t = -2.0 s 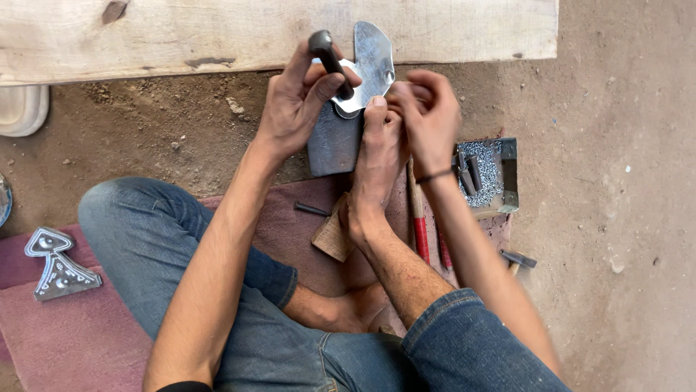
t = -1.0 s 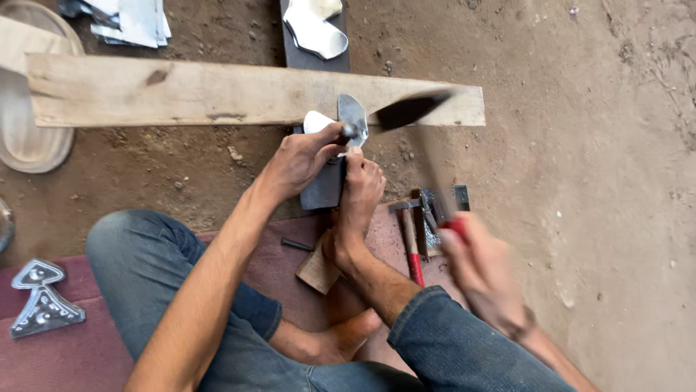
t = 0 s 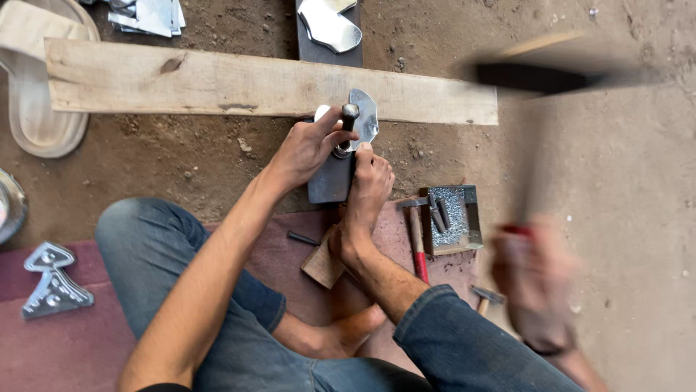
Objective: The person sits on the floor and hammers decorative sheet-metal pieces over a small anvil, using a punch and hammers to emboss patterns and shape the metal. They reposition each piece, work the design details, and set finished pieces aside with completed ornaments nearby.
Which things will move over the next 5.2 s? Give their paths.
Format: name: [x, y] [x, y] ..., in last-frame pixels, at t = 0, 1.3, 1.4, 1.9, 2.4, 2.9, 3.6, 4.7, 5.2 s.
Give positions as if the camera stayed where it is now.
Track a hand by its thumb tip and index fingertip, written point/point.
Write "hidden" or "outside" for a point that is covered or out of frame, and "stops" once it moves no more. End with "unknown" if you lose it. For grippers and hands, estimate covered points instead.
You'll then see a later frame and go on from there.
dark steel punch: [348, 124] [347, 125] [314, 104] [314, 108] [314, 126] [261, 192] [245, 186] [261, 113] [345, 122]
large hammer with red grip: [531, 158] [445, 184] [451, 190] [382, 192] [399, 234] stops
heart-shaped sheet-metal piece: [357, 118] [357, 118] [357, 118] [357, 118] [356, 120] [229, 168] [212, 166] [219, 174] [219, 174]
heart-shaped sheet-metal piece: [328, 22] [328, 22] [328, 22] [328, 22] [328, 22] [328, 22] outside [353, 116] [357, 119]
left hand: [345, 131]/[350, 109] [343, 131]/[352, 108] [315, 107]/[314, 90] [319, 116]/[314, 103] [338, 134]/[308, 119] [246, 193]/[249, 186] [255, 181]/[245, 179] [291, 102]/[288, 111] [348, 134]/[355, 119]
right hand: [428, 198]/[426, 182] [445, 243]/[445, 243] [438, 240]/[439, 241] [375, 198]/[379, 198] [362, 163]/[357, 169] [380, 53]/[384, 50] [374, 36]/[381, 19] [361, 142]/[367, 126] [364, 143]/[369, 128]

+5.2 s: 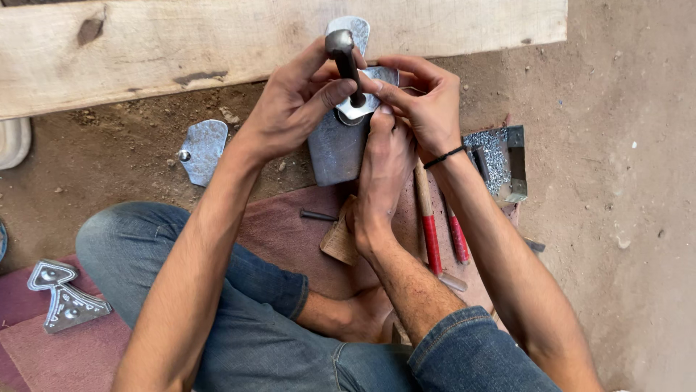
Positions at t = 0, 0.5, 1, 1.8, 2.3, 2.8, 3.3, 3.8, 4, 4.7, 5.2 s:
dark steel punch: [347, 68] [354, 74] [365, 80] [371, 84] [372, 84] [367, 74] [365, 72] [360, 72] [380, 96] [308, 49] [266, 82]
large hammer with red grip: [427, 209] [427, 209] outside [451, 165] [481, 155] [625, 125] outside outside [449, 173] [409, 162] [453, 180]
heart-shaped sheet-metal piece: [361, 74] [340, 65] stops
left hand: [352, 87]/[360, 61] [354, 88]/[360, 56] [359, 95]/[367, 70] [361, 94]/[371, 66] [359, 100]/[372, 72] [356, 86]/[367, 71] [359, 87]/[366, 66] [352, 86]/[367, 57] [356, 107]/[376, 81] [316, 62]/[313, 35] [302, 68]/[288, 90]
right hand: [377, 87]/[381, 63] [427, 124]/[446, 112] [391, 137]/[402, 130] [475, 208]/[466, 208] [494, 213]/[482, 227] [591, 211]/[549, 234] [609, 238]/[560, 237] [613, 280]/[567, 243] [459, 213]/[467, 218] [425, 202]/[426, 206] [379, 117]/[369, 125]

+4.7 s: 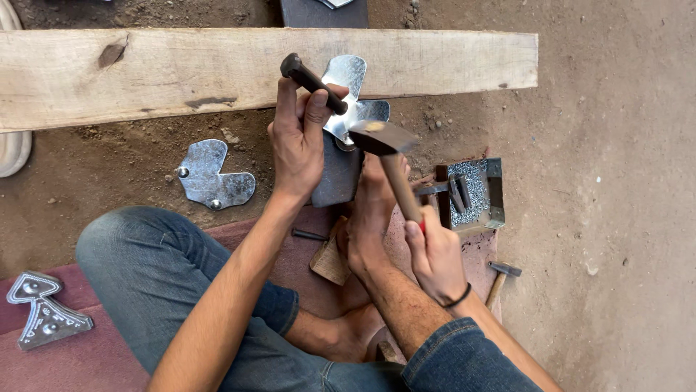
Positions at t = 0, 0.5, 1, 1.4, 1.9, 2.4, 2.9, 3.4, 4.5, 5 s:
dark steel punch: [313, 84] [271, 110] [287, 129] [273, 115] [265, 120] [313, 101] [332, 107] [337, 110] [360, 110] [356, 110]
large hammer with red grip: [400, 189] [442, 209] [422, 233] [422, 233] [422, 233] [422, 233] [422, 233] [422, 233] [560, 184] [584, 164]
heart-shaped sheet-metal piece: [352, 101] [352, 101] [356, 84] [349, 105] [355, 107] [360, 110] stops
left hand: [320, 96]/[318, 71] [306, 100]/[291, 117] [333, 119]/[301, 130] [305, 112]/[301, 109] [315, 115]/[297, 123] [325, 115]/[331, 90] [342, 122]/[344, 100] [347, 125]/[345, 92] [355, 122]/[359, 100] [356, 119]/[355, 101]
right hand: [413, 226]/[413, 230] [373, 146]/[363, 152] [384, 169]/[394, 145] [393, 119]/[392, 101] [381, 114]/[388, 98] [381, 118]/[387, 104] [382, 122]/[388, 110] [393, 129]/[399, 119] [443, 208]/[442, 191] [378, 163]/[376, 143]

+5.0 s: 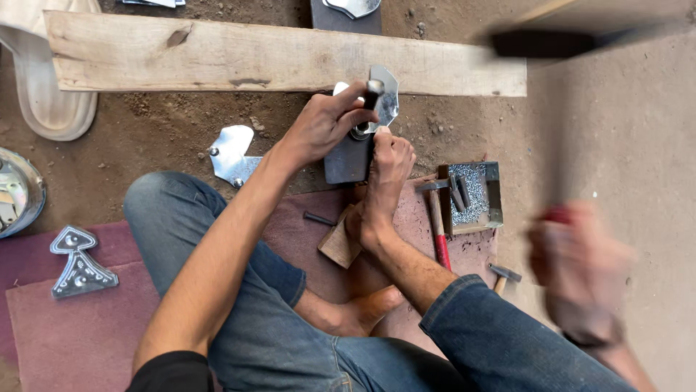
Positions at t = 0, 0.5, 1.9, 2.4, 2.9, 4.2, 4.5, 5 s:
dark steel punch: [370, 102] [369, 102] [368, 105] [336, 85] [333, 87] [282, 172] [275, 165] outside
large hammer with red grip: [558, 131] [638, 126] [644, 218] [457, 155] [409, 170] [407, 208] [406, 207] [416, 204]
heart-shaped sheet-metal piece: [377, 101] [377, 101] [377, 101] [377, 101] [377, 101] [238, 148] [237, 146] [248, 158]
left hand: [369, 110]/[369, 95] [370, 112]/[373, 89] [369, 111]/[373, 92] [336, 89]/[337, 73] [339, 95]/[335, 83] [269, 166]/[269, 165] [267, 168]/[265, 168] outside
right hand: [387, 152]/[386, 134] [393, 158]/[391, 140] [556, 221]/[532, 232] [451, 204]/[448, 213] [425, 212]/[429, 217] [381, 136]/[377, 151] [373, 141]/[372, 138] [393, 199]/[397, 203]

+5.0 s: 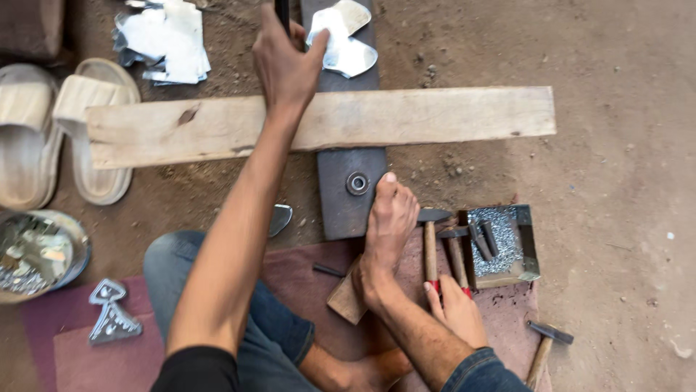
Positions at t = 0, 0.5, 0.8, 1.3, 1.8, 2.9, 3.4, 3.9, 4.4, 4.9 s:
dark steel punch: [283, 15] [254, 38] [234, 53] [278, 177] [285, 172] [284, 185] [304, 155] [311, 165] [312, 166] [323, 158]
large hammer with red grip: [431, 256] [430, 262] [432, 275] stops
heart-shaped sheet-metal piece: [343, 38] [320, 51] [301, 68] [342, 178] [328, 170] [331, 178] [357, 148] [359, 157] [358, 158] [363, 165]
left hand: [323, 33]/[291, 20] [311, 26]/[301, 25] [287, 76]/[250, 74] [332, 190]/[296, 182] [323, 171]/[312, 167] [327, 196]/[298, 192] [350, 159]/[321, 164] [354, 168]/[326, 175] [344, 166]/[328, 172] [330, 156]/[328, 146]
right hand: [407, 249]/[414, 252] [428, 293]/[438, 295] [458, 249]/[463, 248] [369, 193]/[364, 177] [357, 170]/[346, 158] [353, 190]/[366, 172] [383, 158]/[392, 144] [384, 167]/[389, 152] stops

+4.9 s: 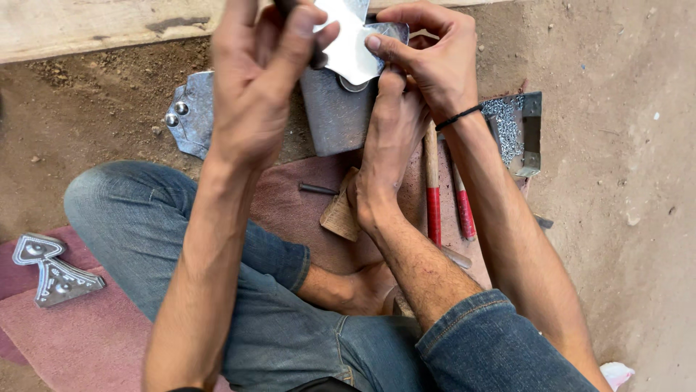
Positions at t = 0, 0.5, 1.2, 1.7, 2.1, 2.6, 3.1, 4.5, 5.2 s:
dark steel punch: [299, 24] [352, 41] [359, 52] [360, 55] [360, 57] [363, 30] [375, 40] [373, 34] [385, 52]
large hammer with red grip: [433, 181] [433, 181] [433, 181] [433, 181] [433, 181] [430, 172] outside outside [504, 97]
heart-shaped sheet-metal piece: [353, 38] [367, 50] [356, 63] [353, 63] [357, 65] [333, 27] stops
left hand: [311, 19]/[305, 1] [362, 52]/[363, 39] [351, 53]/[360, 52] [350, 47]/[358, 52] [347, 48]/[348, 56] [368, 53]/[369, 14] [367, 60]/[377, 20] [367, 55]/[370, 21] [366, 64]/[385, 24]
right hand: [372, 42]/[382, 22] [380, 36]/[390, 31] [380, 41]/[392, 42] [382, 45]/[391, 46] [390, 55]/[404, 62] [395, 79]/[400, 64] [405, 99]/[408, 89] [381, 79]/[377, 65] [518, 148]/[522, 133]

